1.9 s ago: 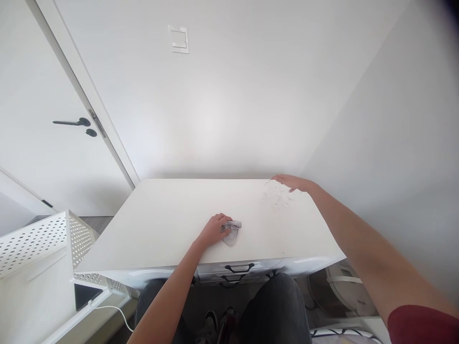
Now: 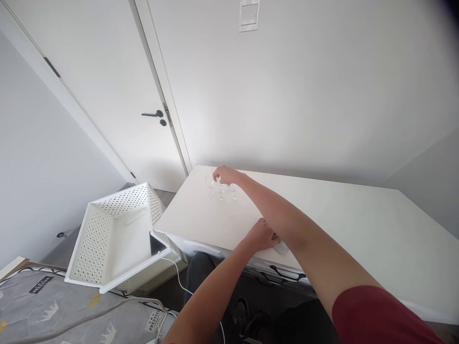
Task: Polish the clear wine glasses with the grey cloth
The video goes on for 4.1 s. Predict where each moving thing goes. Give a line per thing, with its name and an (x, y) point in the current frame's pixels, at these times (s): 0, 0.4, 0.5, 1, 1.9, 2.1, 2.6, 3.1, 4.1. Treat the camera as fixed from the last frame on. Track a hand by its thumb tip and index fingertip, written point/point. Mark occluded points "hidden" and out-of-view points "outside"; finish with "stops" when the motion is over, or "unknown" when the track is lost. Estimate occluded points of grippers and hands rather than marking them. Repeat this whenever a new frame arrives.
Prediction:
grey cloth: (280, 243) (271, 236) (268, 226) (266, 228) (294, 211) (290, 212) (285, 209) (281, 210) (279, 211)
clear wine glass: hidden hidden hidden hidden (227, 186) (228, 186) (249, 196) (264, 204) (269, 208)
left hand: (281, 236)/(279, 238) (269, 232)/(274, 228) (262, 224)/(265, 220) (256, 215)/(254, 215) (232, 197)/(228, 196) (233, 194)/(227, 191) (246, 194)/(245, 188) (269, 205)/(265, 196) (272, 209)/(270, 205)
right hand: (221, 185)/(216, 183) (218, 179)/(211, 172) (230, 173)/(224, 165) (270, 223)/(264, 220) (292, 212)/(295, 207) (289, 213)/(292, 207) (287, 215)/(287, 204) (282, 216)/(283, 210) (279, 220)/(281, 200)

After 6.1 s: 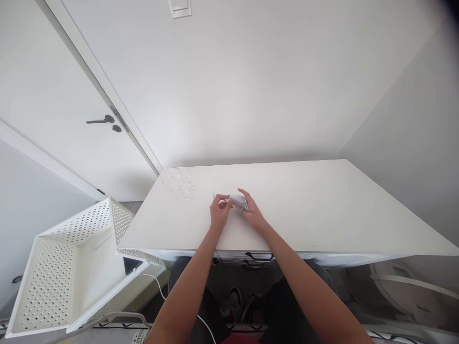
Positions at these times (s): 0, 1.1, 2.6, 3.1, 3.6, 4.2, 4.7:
grey cloth: (240, 203) (241, 202) (250, 201) (242, 197) (246, 197) (247, 202) (238, 197)
clear wine glass: (230, 201) (232, 201) (242, 204) (244, 206) (243, 205) (242, 202) (235, 198)
left hand: (231, 199)/(228, 200) (235, 201)/(231, 198) (240, 208)/(233, 210) (244, 213)/(235, 215) (241, 216)/(237, 217) (241, 212)/(232, 213) (236, 204)/(229, 204)
right hand: (242, 212)/(240, 190) (242, 208)/(241, 192) (261, 195)/(253, 194) (249, 208)/(248, 194) (242, 208)/(242, 207) (244, 187)/(243, 194) (248, 188)/(236, 194)

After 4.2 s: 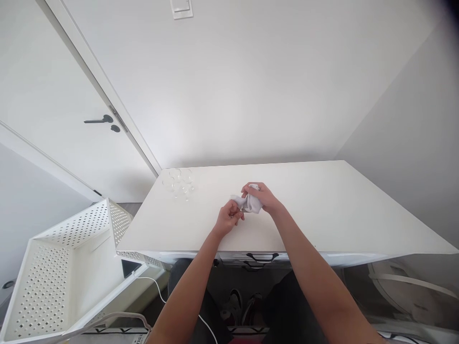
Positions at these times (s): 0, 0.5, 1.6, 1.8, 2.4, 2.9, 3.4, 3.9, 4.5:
grey cloth: (249, 203) (240, 197) (232, 209) (233, 207) (233, 212) (244, 203) (243, 201) (244, 200) (247, 202)
clear wine glass: (245, 203) (237, 198) (229, 202) (227, 199) (229, 202) (227, 198) (230, 202) stops
left hand: (243, 212)/(234, 213) (238, 205)/(231, 204) (227, 198)/(227, 192) (232, 200)/(227, 193) (230, 198)/(230, 195) (236, 202)/(230, 193) (241, 206)/(230, 198) (243, 210)/(232, 199) (244, 210)/(234, 199)
right hand: (246, 188)/(245, 194) (250, 188)/(238, 194) (232, 205)/(229, 202) (230, 208)/(233, 206) (232, 205)/(234, 207) (242, 202)/(246, 202) (244, 201)/(240, 198) (243, 203)/(242, 202) (246, 204)/(244, 199)

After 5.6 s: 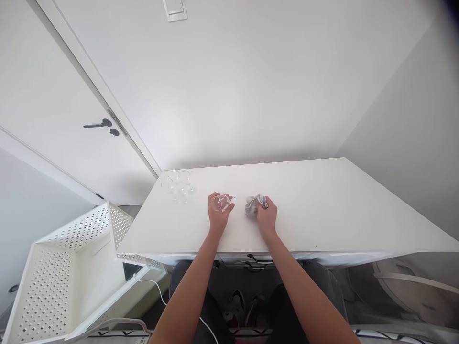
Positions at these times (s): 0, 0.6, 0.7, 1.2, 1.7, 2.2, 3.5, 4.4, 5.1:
grey cloth: (255, 204) (234, 223) (234, 223) (236, 223) (289, 197) (297, 191) (299, 193) (260, 189) (260, 193)
clear wine glass: (224, 202) (226, 199) (225, 200) (230, 198) (294, 178) (303, 170) (301, 166) stops
clear wine glass: (186, 193) (186, 193) (186, 193) (186, 193) (186, 193) (186, 193) (184, 194) (224, 197) (219, 198)
left hand: (234, 204)/(220, 196) (234, 204)/(222, 195) (234, 204)/(222, 195) (235, 204)/(223, 191) (222, 199)/(227, 198) (222, 199)/(228, 202) (179, 200)/(179, 198) (229, 201)/(225, 192) (224, 201)/(220, 192)
right hand: (254, 201)/(255, 206) (235, 223)/(228, 217) (235, 223)/(228, 216) (236, 221)/(231, 212) (288, 198)/(284, 192) (297, 190)/(295, 182) (298, 192)/(298, 190) (274, 181)/(265, 181) (267, 183)/(264, 186)

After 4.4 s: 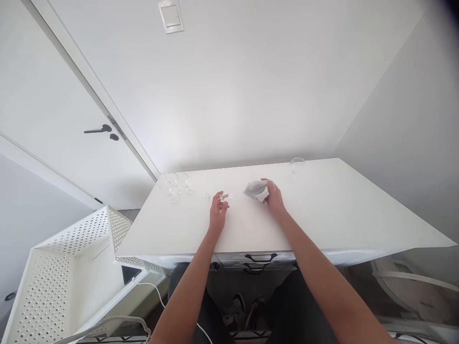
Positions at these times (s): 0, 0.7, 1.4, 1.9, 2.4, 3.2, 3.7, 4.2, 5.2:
grey cloth: (257, 190) (257, 194) (244, 198) (235, 201) stops
clear wine glass: (222, 198) (216, 199) (220, 200) (226, 199) (228, 202) stops
left hand: (226, 202)/(223, 193) (222, 202)/(218, 193) (227, 204)/(222, 194) (227, 203)/(227, 195) (230, 204)/(226, 200) (231, 204)/(228, 203) (231, 204)/(228, 203) (232, 204)/(228, 203) (230, 202)/(226, 207)

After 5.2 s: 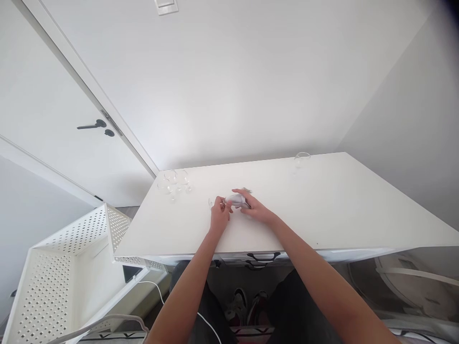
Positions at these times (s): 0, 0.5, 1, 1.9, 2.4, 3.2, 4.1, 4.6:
grey cloth: (239, 200) (259, 187) (250, 192) (246, 200) (243, 193) (238, 196) (233, 197) (229, 199)
clear wine glass: (229, 202) (246, 189) (244, 204) (240, 203) (239, 200) (236, 201) (230, 197) (225, 191)
left hand: (230, 200)/(227, 205) (231, 205)/(231, 212) (244, 213)/(242, 212) (240, 211)/(243, 216) (236, 206)/(238, 212) (239, 210)/(238, 218) (230, 202)/(233, 208) (226, 200)/(229, 199)
right hand: (241, 209)/(233, 192) (256, 187)/(260, 183) (247, 201)/(250, 194) (250, 203)/(244, 182) (245, 199)/(246, 181) (235, 195)/(232, 195) (233, 189)/(225, 195) (225, 203)/(223, 194)

